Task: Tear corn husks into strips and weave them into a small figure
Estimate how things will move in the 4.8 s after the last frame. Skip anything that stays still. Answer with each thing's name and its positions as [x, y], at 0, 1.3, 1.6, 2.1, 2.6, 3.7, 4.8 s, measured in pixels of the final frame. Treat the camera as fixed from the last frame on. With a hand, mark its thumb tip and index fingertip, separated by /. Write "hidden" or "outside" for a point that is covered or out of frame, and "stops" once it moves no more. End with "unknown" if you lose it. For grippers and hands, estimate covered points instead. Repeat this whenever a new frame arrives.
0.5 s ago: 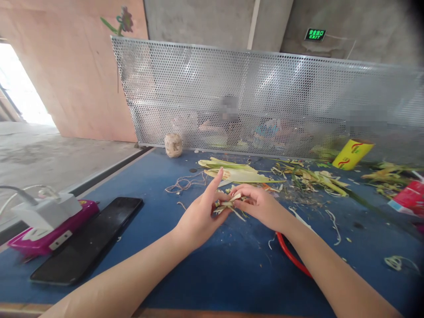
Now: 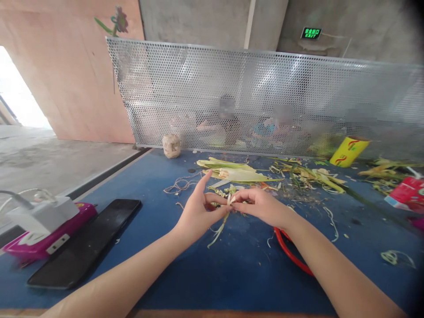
small pale folded corn husk piece: hidden hidden hidden hidden [217, 188] [207, 181] [189, 167]
left hand: [232, 208]/[212, 172] [226, 196]/[201, 176] [227, 198]/[201, 171] [227, 201]/[205, 172] [223, 194]/[208, 174] [210, 181]/[197, 167] [195, 168]/[183, 158]
right hand: [231, 206]/[230, 211] [225, 205]/[225, 203] [227, 202]/[224, 203] [227, 203]/[225, 208] [231, 192]/[225, 202] [238, 206]/[232, 206] [243, 194]/[238, 192]

